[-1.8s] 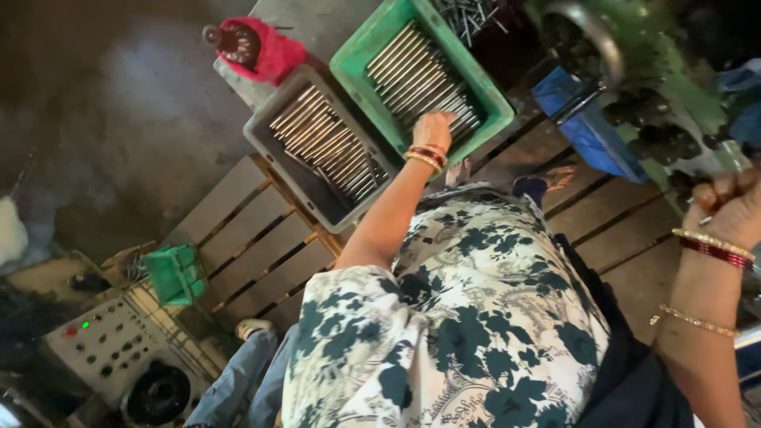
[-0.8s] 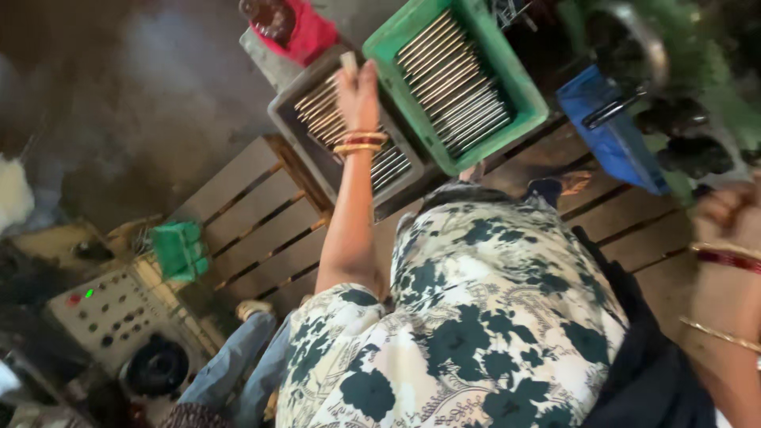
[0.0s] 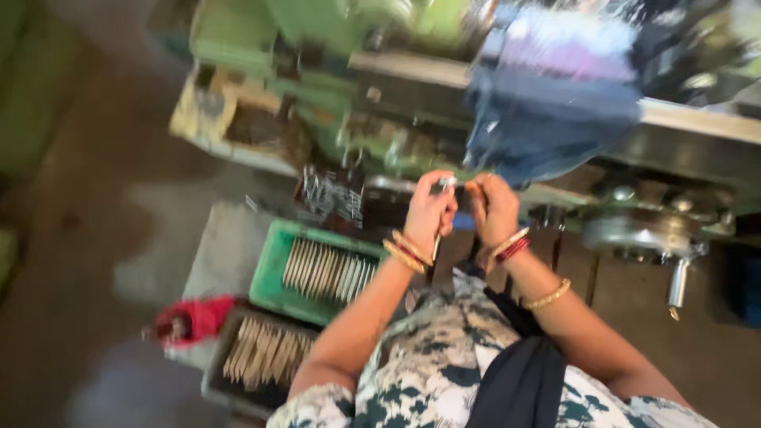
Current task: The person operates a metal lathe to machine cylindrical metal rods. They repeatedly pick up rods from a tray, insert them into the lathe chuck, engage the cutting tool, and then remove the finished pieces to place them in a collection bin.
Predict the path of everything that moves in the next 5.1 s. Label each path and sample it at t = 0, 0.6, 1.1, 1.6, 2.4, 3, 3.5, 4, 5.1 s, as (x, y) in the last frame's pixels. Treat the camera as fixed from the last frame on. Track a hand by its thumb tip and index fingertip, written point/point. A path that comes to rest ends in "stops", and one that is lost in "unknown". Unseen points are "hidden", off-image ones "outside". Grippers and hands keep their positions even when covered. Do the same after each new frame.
steel rod: (439, 226) (438, 210) (481, 183) (400, 220) (430, 210) (434, 207) (392, 221) (417, 214) (458, 200)
round metal driving collar with pin: (447, 183) (469, 241) (486, 182) (402, 218) (430, 209) (434, 206) (393, 220) (417, 212) (458, 199)
small metal key: (468, 187) hidden hidden (603, 86) (571, 101) (564, 108) (595, 106) (579, 104) (582, 108)
left hand: (450, 186)/(444, 173) (482, 233)/(466, 233) (512, 175)/(480, 182) (424, 206)/(401, 222) (453, 194)/(429, 211) (457, 191)/(432, 209) (415, 205)/(392, 222) (443, 198)/(417, 215) (487, 188)/(458, 201)
right hand: (482, 173)/(474, 191) (468, 232)/(469, 258) (557, 164)/(553, 166) (592, 95)/(599, 84) (569, 106)/(574, 99) (562, 113)/(567, 105) (583, 108)/(595, 101) (578, 109)/(581, 102) (577, 116)/(580, 106)

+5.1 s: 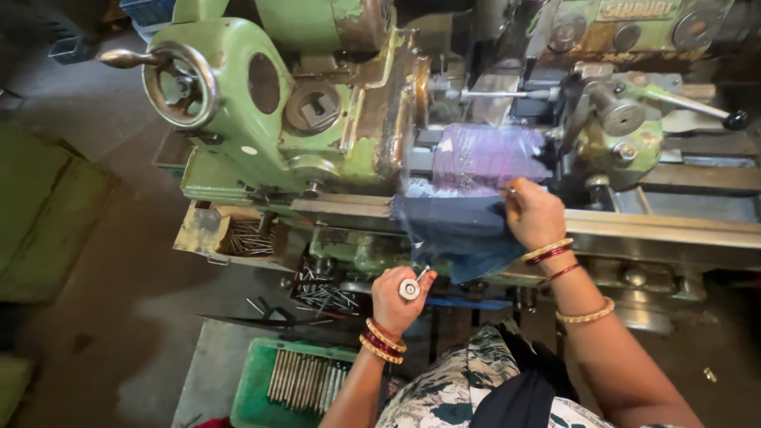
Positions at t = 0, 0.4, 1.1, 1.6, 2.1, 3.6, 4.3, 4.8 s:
steel rod: (409, 290) (363, 311) (458, 117) (501, 108) (493, 91) (496, 87) (503, 79) hidden
steel rod: (493, 94) (493, 94) (493, 94) (499, 92) (512, 95) (490, 112) (383, 162) (347, 282)
round metal driving collar with pin: (409, 289) (370, 308) (448, 120) (469, 94) (458, 90) hidden (468, 81) hidden
round metal driving collar with pin: (459, 94) (459, 94) (459, 94) hidden hidden hidden (383, 162) (366, 260)
small metal key: (511, 190) (530, 182) (653, 131) hidden hidden hidden hidden (381, 257)
tailstock lever with black knob: (690, 105) (690, 105) (690, 105) (677, 100) (675, 99) (685, 90) (685, 90) hidden
left hand: (434, 275)/(409, 291) (397, 293)/(372, 309) (484, 106)/(475, 132) (482, 82)/(487, 91) (469, 80)/(475, 85) (475, 84)/(482, 88) (404, 167)/(383, 151) (368, 264)/(352, 257)
right hand: (510, 197)/(509, 189) (523, 185)/(527, 175) (647, 135)/(641, 125) (720, 115)/(717, 115) (711, 115)/(708, 121) outside (619, 288)/(625, 283) (389, 251)/(388, 259)

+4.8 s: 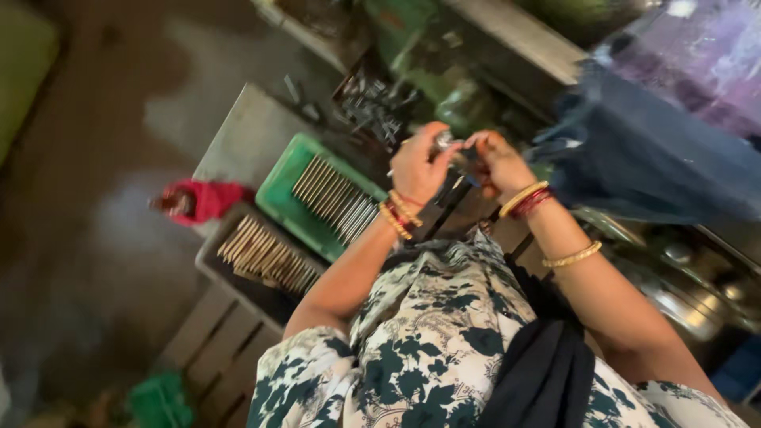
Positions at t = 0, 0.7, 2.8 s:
steel rod: (419, 155) (392, 170) hidden
left hand: (455, 146)/(442, 129) (444, 168)/(441, 156) (291, 238)/(289, 231)
right hand: (480, 143)/(472, 151) (456, 159)/(456, 169) (556, 157)/(555, 171)

